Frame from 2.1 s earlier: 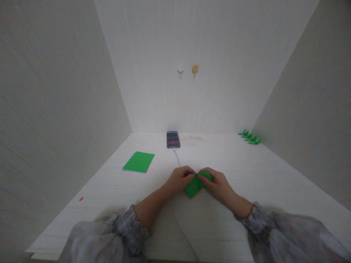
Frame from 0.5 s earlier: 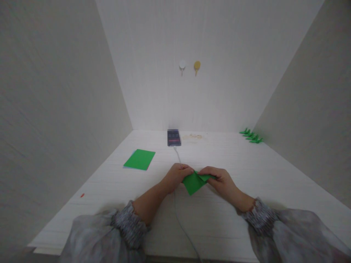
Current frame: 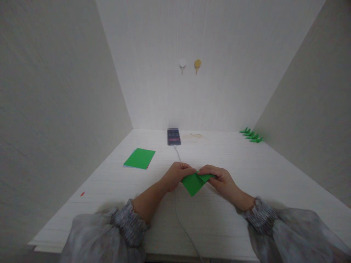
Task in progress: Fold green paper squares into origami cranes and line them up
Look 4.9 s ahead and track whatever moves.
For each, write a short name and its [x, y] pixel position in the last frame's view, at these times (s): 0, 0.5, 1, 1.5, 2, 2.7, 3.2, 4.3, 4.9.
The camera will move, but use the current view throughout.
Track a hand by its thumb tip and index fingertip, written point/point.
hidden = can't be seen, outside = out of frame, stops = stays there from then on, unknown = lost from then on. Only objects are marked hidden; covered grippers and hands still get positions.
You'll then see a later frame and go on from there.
folded green origami paper: [195, 183] [193, 184] [195, 185] [195, 185] [195, 188] [192, 186] [186, 180] [194, 188] [193, 192]
left hand: [196, 170]/[193, 176] [197, 172]/[194, 176] [198, 171]/[194, 179] [199, 177]/[197, 178] [198, 177]/[196, 179] [195, 178]/[192, 178] [187, 174]/[185, 174] [197, 180]/[195, 180] [199, 183]/[197, 182]
right hand: [204, 176]/[198, 175] [200, 173]/[196, 176] [200, 174]/[200, 179] [200, 174]/[200, 180] [200, 176]/[199, 182] [201, 176]/[202, 182] [210, 168]/[212, 173] [203, 174]/[208, 186] [202, 178]/[203, 182]

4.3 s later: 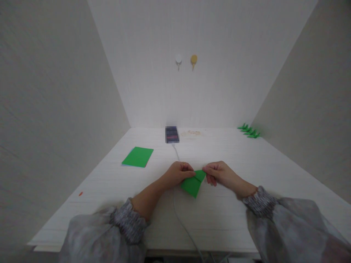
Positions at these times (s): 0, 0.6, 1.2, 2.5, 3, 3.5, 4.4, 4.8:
folded green origami paper: [194, 183] [193, 186] [199, 178] [198, 162] [200, 173] stops
left hand: [197, 174]/[194, 175] [199, 177]/[197, 177] [200, 169]/[197, 172] [194, 162]/[191, 153] [198, 168]/[197, 167] [196, 165]/[197, 167] [196, 163]/[196, 166] [194, 162]/[195, 165]
right hand: [202, 168]/[207, 179] [201, 172]/[203, 176] [202, 164]/[203, 169] [208, 163]/[200, 156] [202, 164]/[202, 164] [202, 167]/[201, 156] [206, 167]/[199, 165] [205, 166]/[198, 166]

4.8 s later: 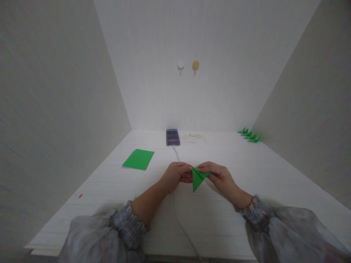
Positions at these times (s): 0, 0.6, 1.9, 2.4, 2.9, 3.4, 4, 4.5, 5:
folded green origami paper: [199, 178] [196, 179] [198, 183] [197, 182] [197, 183] [195, 180] [191, 180] [194, 181] [190, 180]
left hand: [194, 168]/[195, 171] [195, 170]/[195, 173] [198, 175]/[196, 176] [197, 174]/[195, 176] [197, 175]/[195, 176] [194, 174]/[193, 175] [189, 173]/[187, 173] [194, 175]/[192, 175] [188, 173]/[187, 175]
right hand: [204, 172]/[198, 172] [202, 172]/[195, 169] [197, 177]/[199, 180] [198, 174]/[198, 178] [198, 174]/[198, 178] [202, 171]/[202, 175] [209, 163]/[209, 169] [202, 170]/[205, 175] [208, 163]/[209, 169]

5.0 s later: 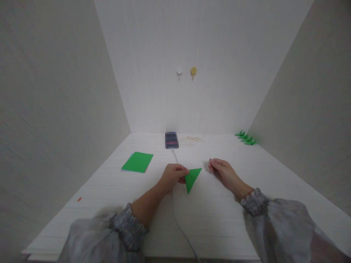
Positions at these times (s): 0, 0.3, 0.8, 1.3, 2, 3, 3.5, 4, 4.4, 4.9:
folded green origami paper: [192, 178] [197, 182] [195, 180] [195, 170] [202, 169] [205, 163] [205, 164] [203, 166] [202, 162] [196, 163]
left hand: [190, 171]/[189, 173] [197, 174]/[197, 176] [193, 173]/[192, 175] [191, 165]/[192, 167] [195, 165]/[193, 171] [203, 173]/[198, 171] [203, 176]/[196, 160] [202, 168]/[199, 161] [205, 168]/[201, 159] [197, 161]/[195, 158]
right hand: [209, 161]/[209, 167] [197, 173]/[198, 176] [201, 171]/[202, 174] [198, 166]/[196, 170] [197, 167]/[195, 170] [203, 160]/[207, 168] [202, 161]/[203, 166] [199, 167]/[198, 168] [199, 169]/[195, 165] [194, 169]/[192, 164]

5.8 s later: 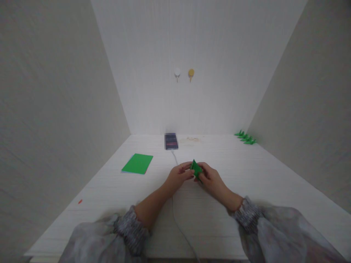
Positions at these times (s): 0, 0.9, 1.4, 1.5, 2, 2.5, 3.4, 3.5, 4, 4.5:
folded green origami paper: [196, 169] [199, 176] [195, 176] [194, 174] [193, 178] [194, 183] [191, 184] [192, 182] [197, 174] [199, 181]
left hand: [195, 172]/[196, 163] [194, 167]/[197, 172] [193, 168]/[193, 169] [191, 167]/[192, 167] [193, 170]/[193, 171] [194, 172]/[193, 175] [192, 172]/[191, 175] [193, 172]/[192, 175] [193, 174]/[191, 175] [194, 177]/[193, 178]
right hand: [197, 173]/[194, 167] [201, 174]/[194, 171] [200, 174]/[194, 172] [201, 170]/[195, 166] [195, 171]/[195, 174] [194, 173]/[195, 178] [192, 175]/[194, 177] [193, 174]/[195, 177] [198, 169]/[200, 172] [198, 170]/[198, 173]

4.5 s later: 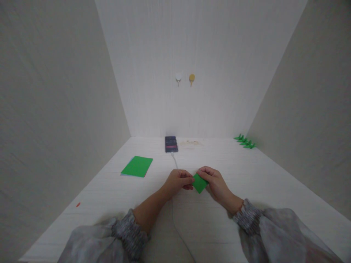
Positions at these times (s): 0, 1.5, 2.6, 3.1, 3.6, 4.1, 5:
folded green origami paper: [200, 183] [198, 183] [190, 170] [192, 173] [192, 173] [190, 169] [189, 169]
left hand: [195, 179]/[193, 180] [195, 178]/[193, 179] [187, 166]/[185, 168] [190, 172]/[191, 171] [193, 174]/[193, 172] [188, 167]/[188, 171] [190, 168]/[186, 170]

